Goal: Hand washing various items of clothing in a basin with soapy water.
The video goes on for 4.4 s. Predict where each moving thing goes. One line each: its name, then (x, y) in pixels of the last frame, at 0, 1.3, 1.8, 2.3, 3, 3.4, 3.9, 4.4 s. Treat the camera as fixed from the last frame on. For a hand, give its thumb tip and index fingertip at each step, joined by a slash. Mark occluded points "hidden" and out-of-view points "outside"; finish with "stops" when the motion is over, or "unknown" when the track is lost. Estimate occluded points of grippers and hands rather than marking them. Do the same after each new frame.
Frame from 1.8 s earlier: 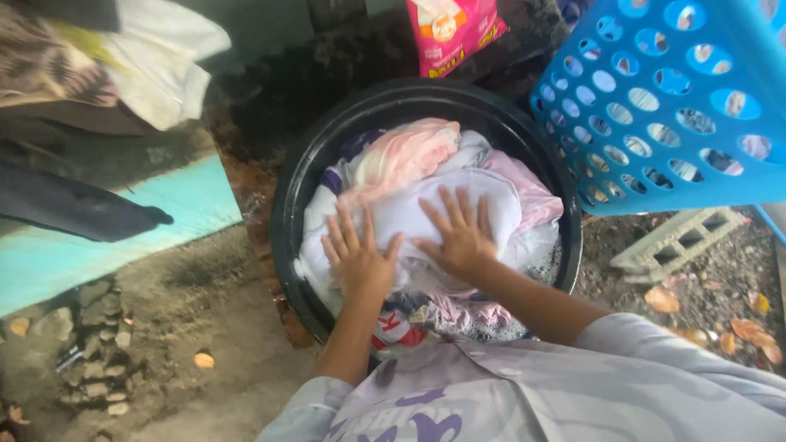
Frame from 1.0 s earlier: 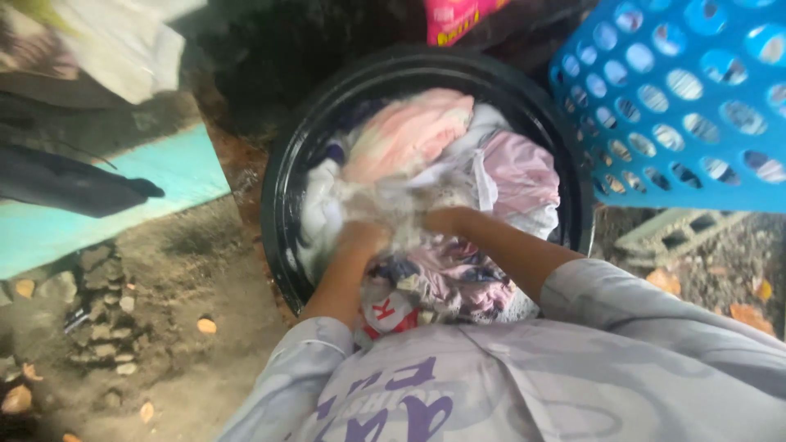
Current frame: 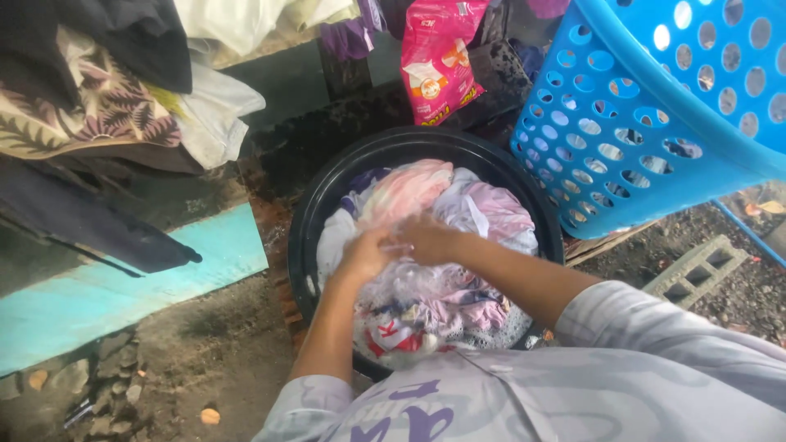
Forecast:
white garment: (399, 255) (427, 175) (411, 189) (411, 196) (439, 185) (417, 240) (421, 229) (425, 170)
left hand: (409, 257)/(396, 250) (429, 171)/(423, 124) (336, 181)/(394, 150) (409, 154)/(414, 122) (441, 159)/(454, 145) (486, 215)/(478, 213) (462, 198)/(458, 218) (368, 131)/(406, 120)
right hand: (421, 262)/(403, 249) (521, 154)/(507, 175) (456, 163)/(434, 163) (451, 185)/(415, 193) (427, 174)/(439, 163) (394, 308)/(397, 302) (414, 304)/(412, 297) (485, 125)/(468, 131)

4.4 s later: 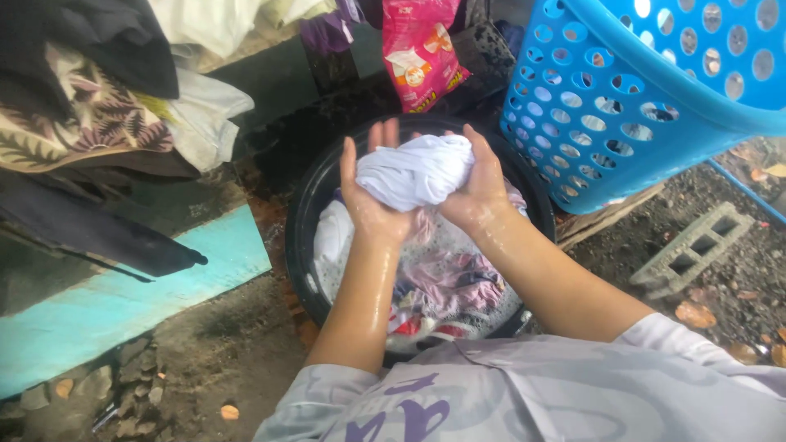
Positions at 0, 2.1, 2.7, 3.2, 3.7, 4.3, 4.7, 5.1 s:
white garment: (414, 171) hidden (576, 82) hidden hidden hidden hidden hidden
pink shorts with red bear and paw print: (421, 227) (399, 228) (406, 253) (398, 259) (389, 180) (382, 210) (390, 187) (380, 179)
left hand: (344, 140)/(383, 126) (417, 264)/(382, 250) (421, 269)/(420, 270) (410, 284)/(384, 278) (402, 244)/(400, 224) (373, 171)/(398, 171) (329, 168)/(344, 168) (302, 169)/(306, 168)

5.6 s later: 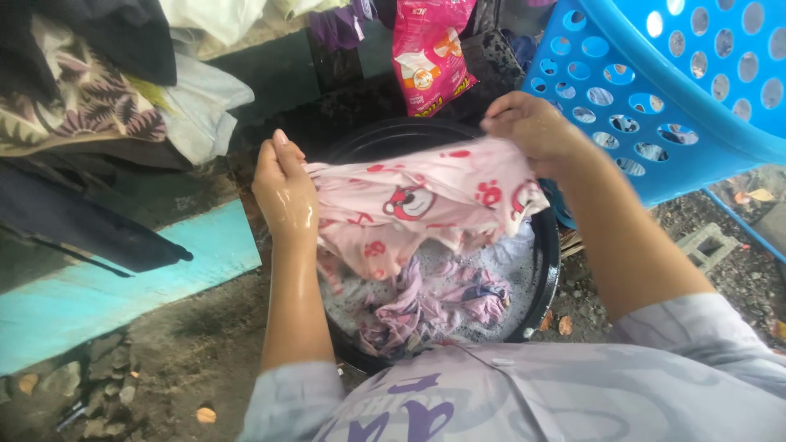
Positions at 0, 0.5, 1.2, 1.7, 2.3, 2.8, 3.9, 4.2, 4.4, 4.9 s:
pink shorts with red bear and paw print: (424, 203) (409, 225) (428, 210) (451, 196) (453, 176) (427, 179) (342, 198) (329, 198) (329, 212) (399, 186)
left hand: (288, 140)/(301, 159) (370, 251)/(356, 230) (390, 221)/(376, 202) (435, 187)/(417, 178) (327, 181)/(351, 174) (281, 151)/(298, 149) (265, 112)/(306, 113) (211, 130)/(248, 121) (201, 136)/(236, 124) (373, 144)/(403, 142)
right hand: (483, 132)/(491, 123) (430, 262)/(433, 227) (447, 141)/(443, 155) (452, 127)/(430, 138) (546, 67)/(538, 65) (524, 91)/(538, 83) (388, 247)/(372, 225) (406, 225)/(413, 158) (416, 215)/(429, 135) (362, 190)/(341, 196)

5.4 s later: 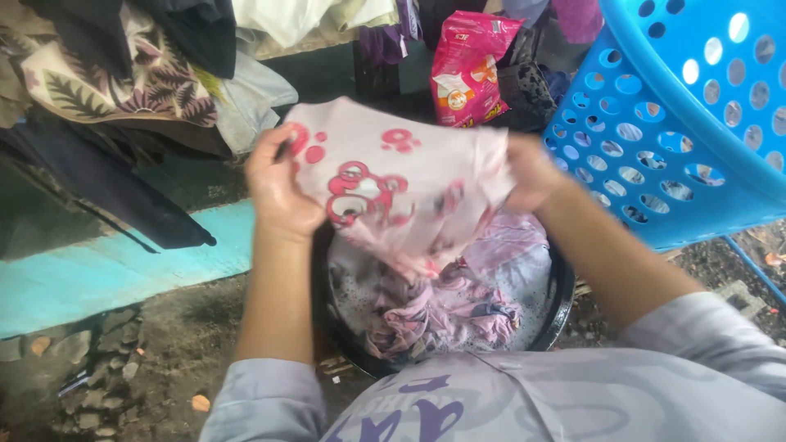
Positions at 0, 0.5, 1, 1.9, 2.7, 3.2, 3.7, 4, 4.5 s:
pink shorts with red bear and paw print: (399, 184) (400, 210) (413, 251) (434, 215) (429, 232) (415, 275) (414, 242) (409, 242) (438, 260)
left hand: (289, 128)/(312, 120) (302, 160)/(309, 166) (416, 282)/(389, 267) (352, 193)/(371, 200) (399, 202)/(412, 218) (406, 279)/(398, 279) (383, 201)/(403, 207) (407, 205)/(428, 201) (415, 201)/(419, 213)
right hand: (485, 134)/(451, 141) (540, 167)/(543, 154) (445, 268)/(447, 257) (530, 198)/(519, 187) (449, 198)/(453, 211) (436, 283)/(433, 255) (428, 256)/(437, 247) (382, 234)/(391, 232) (434, 249)/(435, 233)

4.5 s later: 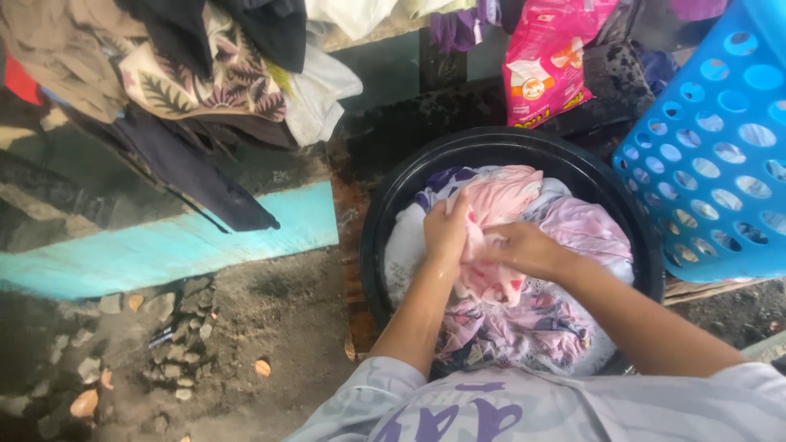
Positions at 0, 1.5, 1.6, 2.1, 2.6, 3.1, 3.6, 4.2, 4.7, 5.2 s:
pink shorts with red bear and paw print: (485, 255) (479, 216) (483, 207) (482, 263) (463, 254) (502, 242) (483, 232) (510, 249) (502, 244) (575, 120)
left hand: (465, 192)/(469, 204) (347, 131)/(382, 136) (336, 136)/(372, 136) (467, 274)/(462, 260) (408, 209)/(435, 215) (509, 214)/(509, 218) (433, 147)/(449, 161) (491, 192)/(499, 191) (481, 161)/(473, 163) (504, 204)/(504, 191)
right hand: (481, 244)/(485, 227) (575, 146)/(579, 158) (610, 135)/(608, 151) (485, 296)/(497, 289) (480, 262)/(494, 254) (480, 197)/(478, 201) (497, 268)/(513, 234) (496, 201)/(499, 196) (488, 208)/(497, 205) outside

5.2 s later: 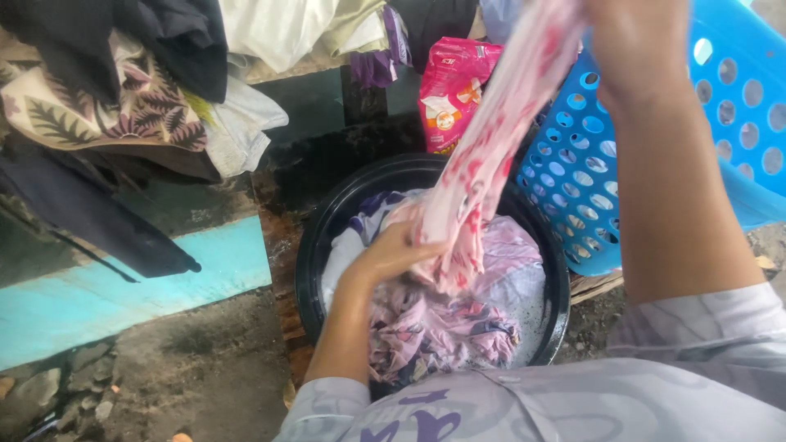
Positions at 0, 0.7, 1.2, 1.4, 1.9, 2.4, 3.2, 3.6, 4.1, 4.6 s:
pink shorts with red bear and paw print: (489, 153) (446, 246) (477, 162) (534, 172) (426, 292) (435, 307) (440, 274) (444, 270) (530, 195) (450, 282)
left hand: (438, 230)/(436, 218) (419, 188)/(435, 192) (434, 250)/(428, 243) (433, 280)/(428, 258) (400, 256)/(404, 238) (407, 224)/(411, 239) (427, 217)/(430, 196) (425, 209)/(439, 207) (423, 278)/(426, 266) (408, 231)/(430, 209)
right hand: outside (417, 187)/(428, 199) (528, 131)/(510, 116) (575, 109)/(566, 99) (361, 295)/(382, 296) (436, 294)/(443, 278) (388, 234)/(400, 244) (438, 232)/(454, 207) (593, 117)/(606, 98) (386, 276)/(393, 272)

